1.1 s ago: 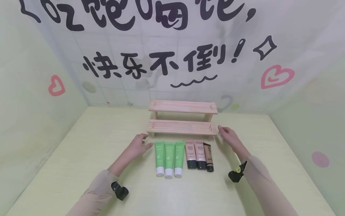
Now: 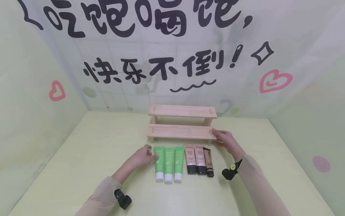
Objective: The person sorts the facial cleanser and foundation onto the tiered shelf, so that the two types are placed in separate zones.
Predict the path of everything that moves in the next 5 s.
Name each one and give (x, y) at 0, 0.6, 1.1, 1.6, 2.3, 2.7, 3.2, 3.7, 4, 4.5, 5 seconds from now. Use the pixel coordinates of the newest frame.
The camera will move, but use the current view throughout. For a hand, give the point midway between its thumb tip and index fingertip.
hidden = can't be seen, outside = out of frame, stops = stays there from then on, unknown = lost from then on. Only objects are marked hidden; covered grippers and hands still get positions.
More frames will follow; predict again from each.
green facial cleanser tube: (160, 163) (160, 163) (160, 163) (160, 163) (159, 163) (158, 162) (157, 161) (156, 159) (156, 158) (158, 156) (163, 153)
left hand: (154, 154) (156, 157) (158, 160) (160, 164) (159, 162) (157, 160) (156, 159) (155, 157) (155, 156) (158, 154) (163, 151)

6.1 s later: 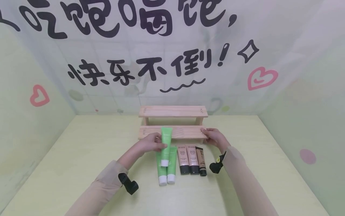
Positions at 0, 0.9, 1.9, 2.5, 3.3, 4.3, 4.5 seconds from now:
green facial cleanser tube: (166, 146) (169, 140) (176, 134) (181, 130) (185, 125) (189, 118) (190, 117)
left hand: (166, 144) (169, 138) (176, 132) (181, 128) (186, 124) (190, 117) (191, 115)

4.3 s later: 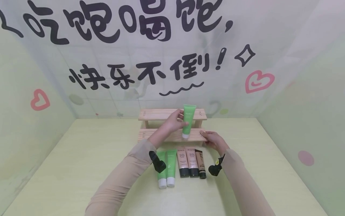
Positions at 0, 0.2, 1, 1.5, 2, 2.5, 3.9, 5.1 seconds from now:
green facial cleanser tube: (188, 121) (189, 120) (191, 112) (191, 109) (192, 106) (193, 104) stops
left hand: (188, 119) (190, 118) (191, 110) (191, 107) (192, 104) (193, 101) (193, 101) (184, 115)

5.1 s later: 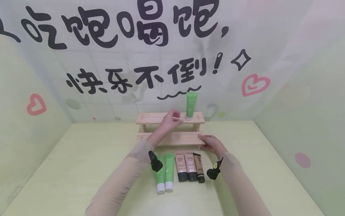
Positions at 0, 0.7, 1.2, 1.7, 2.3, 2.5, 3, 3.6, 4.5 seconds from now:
green facial cleanser tube: (160, 175) (160, 175) (160, 175) (159, 174) (160, 174) (160, 174) (157, 170) (157, 161) (160, 145)
left hand: (182, 118) (166, 142) (160, 157) (159, 167) (160, 178) (160, 178) (158, 174) (157, 163) (160, 148)

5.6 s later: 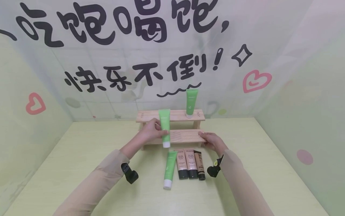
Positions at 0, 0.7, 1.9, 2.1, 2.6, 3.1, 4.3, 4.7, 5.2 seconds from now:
green facial cleanser tube: (165, 128) (169, 120) (170, 110) (170, 109) (169, 105) (172, 104) stops
left hand: (165, 130) (168, 122) (170, 112) (170, 111) (170, 106) (173, 105) (174, 106) (175, 108) (171, 112)

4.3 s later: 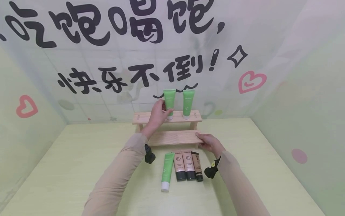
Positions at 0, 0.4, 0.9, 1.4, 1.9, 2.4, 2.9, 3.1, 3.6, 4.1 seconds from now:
left hand: (171, 107) (172, 109) (167, 113) (166, 129) (165, 154) (166, 166) (171, 173) (172, 174) (169, 174) (167, 173)

